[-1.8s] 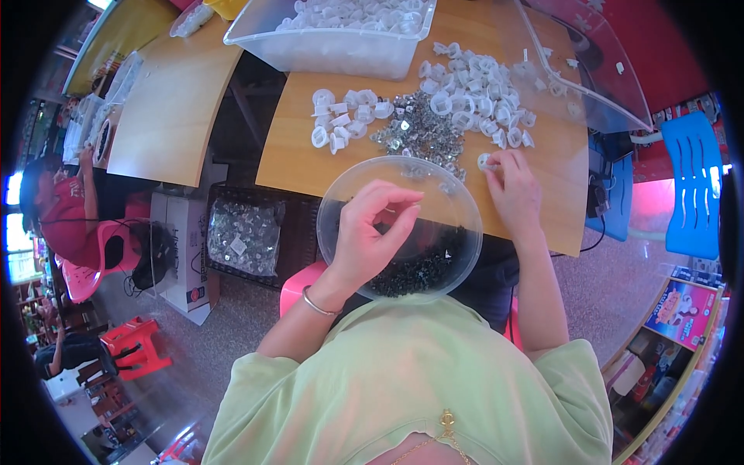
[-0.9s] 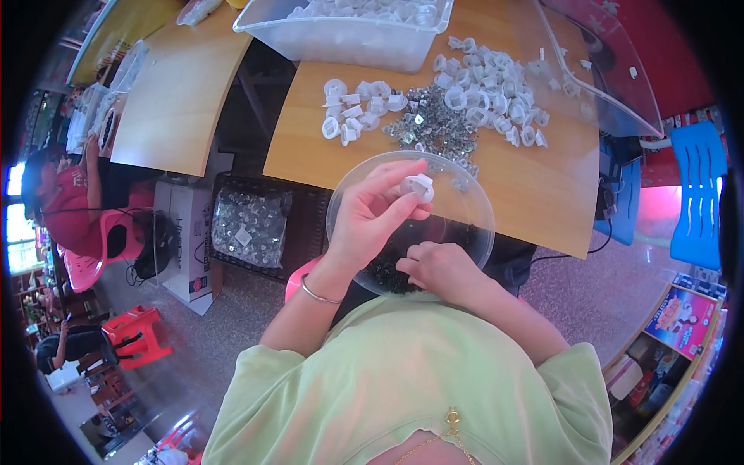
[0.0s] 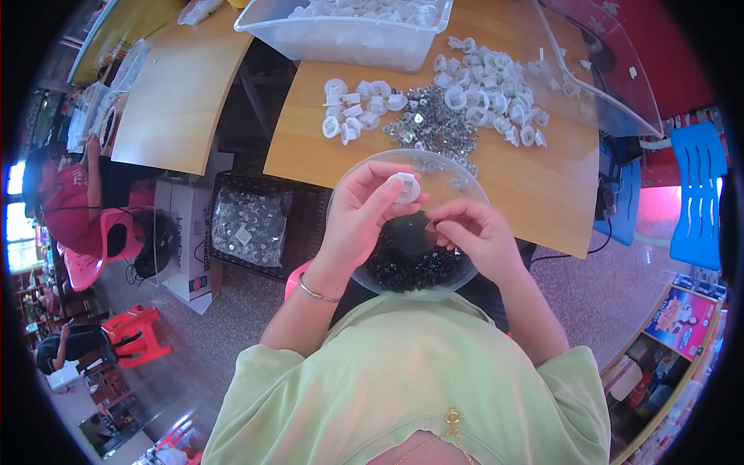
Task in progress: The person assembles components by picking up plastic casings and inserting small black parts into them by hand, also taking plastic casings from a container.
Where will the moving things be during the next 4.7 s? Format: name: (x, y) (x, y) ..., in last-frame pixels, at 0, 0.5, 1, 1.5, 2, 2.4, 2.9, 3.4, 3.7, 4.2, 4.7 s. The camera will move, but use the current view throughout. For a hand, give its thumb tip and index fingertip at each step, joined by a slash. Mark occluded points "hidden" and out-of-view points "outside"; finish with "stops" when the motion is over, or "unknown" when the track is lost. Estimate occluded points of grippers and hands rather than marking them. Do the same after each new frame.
white round plastic casing: (403, 188) (411, 184) (420, 187) (430, 213) (438, 214) (441, 220) (440, 221) (441, 223) (447, 216) (447, 203) (446, 198)
small black part: (431, 227) (450, 211) (463, 213) (451, 216) (448, 216) (444, 217) (445, 214) (447, 212) (447, 210) (446, 205) (446, 203)
left hand: (397, 175)/(410, 166) (413, 189)/(416, 155) (410, 188)/(416, 166) (407, 194)/(433, 186) (422, 206)/(446, 188) (426, 208)/(444, 200) (426, 210)/(444, 201) (429, 214)/(447, 204) (429, 209)/(445, 198) (436, 209)/(438, 191) (435, 210)/(438, 196)
right hand: (442, 225)/(432, 215) (457, 214)/(447, 198) (472, 212)/(469, 202) (458, 220)/(463, 207) (458, 216)/(461, 205) (454, 214)/(460, 207) (455, 215)/(462, 208) (451, 216)/(464, 209) (457, 212)/(457, 189) (454, 206)/(456, 187) (452, 204)/(460, 186)

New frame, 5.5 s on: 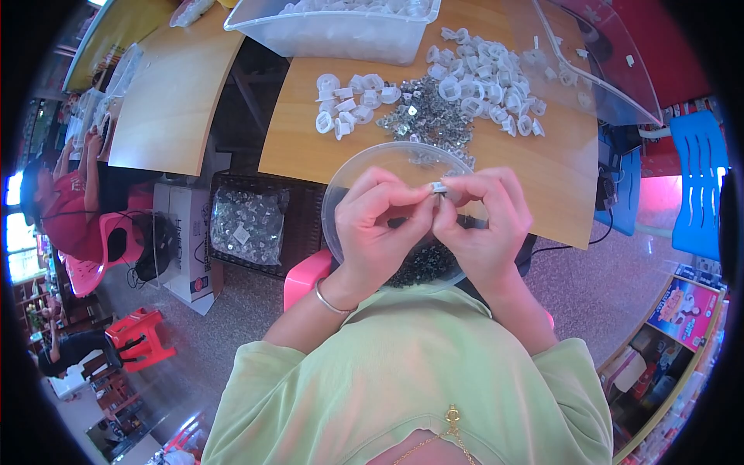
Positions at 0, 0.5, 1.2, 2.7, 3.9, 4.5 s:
small black part: (440, 190) (440, 187) (443, 188) (426, 180) (439, 179) (449, 175)
left hand: (433, 200)/(431, 187) (432, 198)/(430, 180) (436, 198)/(433, 183) (425, 185)/(415, 173) (421, 189)/(433, 167) (423, 190)/(435, 172)
right hand: (449, 192)/(456, 178) (449, 188)/(455, 169) (450, 188)/(459, 171) (442, 195)/(447, 177) (456, 186)/(454, 167) (473, 173)/(469, 155)

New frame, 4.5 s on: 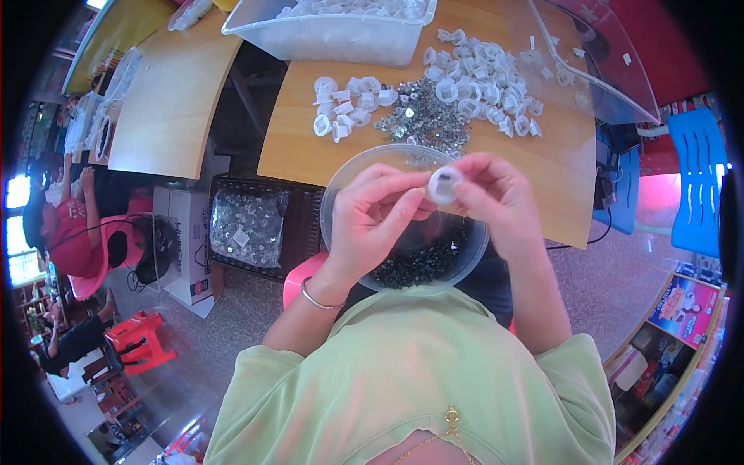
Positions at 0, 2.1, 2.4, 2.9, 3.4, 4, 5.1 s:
white round plastic casing: (506, 127) (414, 186) (407, 182) (424, 200) (429, 205) (430, 206) (443, 217)
small black part: hidden hidden (446, 223) (474, 210) (467, 210) (449, 206) hidden
left hand: (419, 193)/(430, 175) (404, 198)/(413, 156) (400, 194)/(404, 156) (402, 193)/(427, 168) (405, 192)/(427, 175) (416, 202)/(425, 187) (434, 227)/(432, 214)
right hand: (469, 175)/(465, 157) (416, 262)/(414, 259) (451, 228)/(447, 209) (475, 215)/(470, 191) (470, 210)/(466, 198) (457, 209)/(460, 197) (453, 212)/(462, 197)

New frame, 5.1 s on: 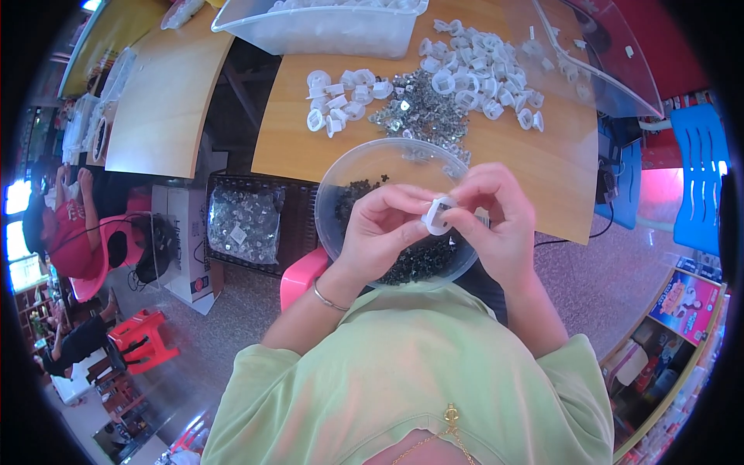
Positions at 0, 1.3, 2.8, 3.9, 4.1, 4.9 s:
white round plastic casing: (439, 215) (444, 195) (480, 168) hidden hidden hidden
white round plastic casing: (493, 109) (493, 109) (493, 109) (499, 144) (471, 180) (419, 194)
left hand: (431, 224)/(429, 211) (432, 208)/(437, 191) (431, 205)/(435, 188) (435, 215)/(438, 176) (452, 230)/(451, 167) (411, 206)/(415, 153)
right hand: (451, 209)/(460, 194) (453, 200)/(459, 182) (503, 163)/(514, 153) (505, 141)/(509, 137) (490, 176)/(496, 169) (410, 259)/(409, 257)

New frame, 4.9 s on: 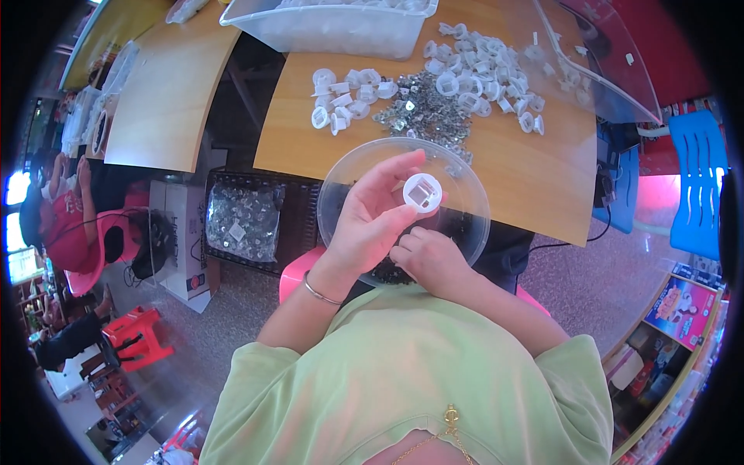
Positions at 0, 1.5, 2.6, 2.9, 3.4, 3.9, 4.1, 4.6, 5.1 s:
white round plastic casing: (422, 193) (438, 203) (447, 212) (448, 213) (456, 199) (453, 191) (453, 189) (453, 189) (459, 186)
small black part: hidden (483, 213) (454, 208) (453, 209) (455, 197) (453, 199) (452, 198) hidden hidden
left hand: (415, 205)/(419, 153) (429, 212)/(432, 182) (437, 222)/(447, 191) (440, 225)/(450, 194) (447, 208)/(455, 180) (441, 206)/(450, 184) (441, 205)/(450, 185) (443, 203)/(447, 185) (442, 203)/(454, 181)
right hand: (409, 259)/(408, 257) (488, 217)/(494, 202) (464, 212)/(469, 202) (464, 210)/(472, 203) (458, 202)/(470, 180) (458, 200)/(466, 181) (455, 198)/(467, 182) (452, 192)/(466, 183) (464, 194)/(474, 183)

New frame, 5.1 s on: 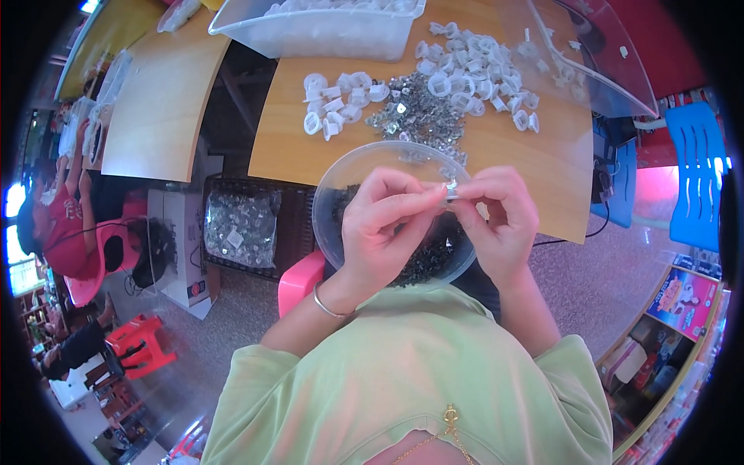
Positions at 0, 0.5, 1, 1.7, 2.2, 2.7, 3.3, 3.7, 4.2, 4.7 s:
white round plastic casing: (451, 189) (586, 63) hidden hidden hidden hidden hidden hidden hidden hidden
white round plastic casing: (534, 122) (534, 122) (533, 123) (544, 130) (446, 207) (427, 191) (429, 200) (428, 197) (429, 196) (436, 191)
clear plastic bowl of black parts: (398, 216) (398, 216) (404, 217) (426, 215) stops
left hand: (435, 207)/(446, 185) (380, 185)/(382, 167) (354, 175)/(348, 147) (366, 163)/(378, 133) (429, 209)/(435, 170) (416, 195)/(428, 153) (407, 195)/(433, 169) (399, 186)/(430, 171) (397, 179)/(429, 173) (413, 186)/(427, 178)
right hand: (457, 197)/(466, 186) (601, 53)/(605, 45) (536, 130)/(541, 110) (549, 134)/(556, 125) (460, 214)/(471, 200) (418, 280)/(411, 264) (433, 252)/(424, 240) (437, 246)/(431, 235) (442, 245)/(431, 235) (460, 210)/(455, 194)

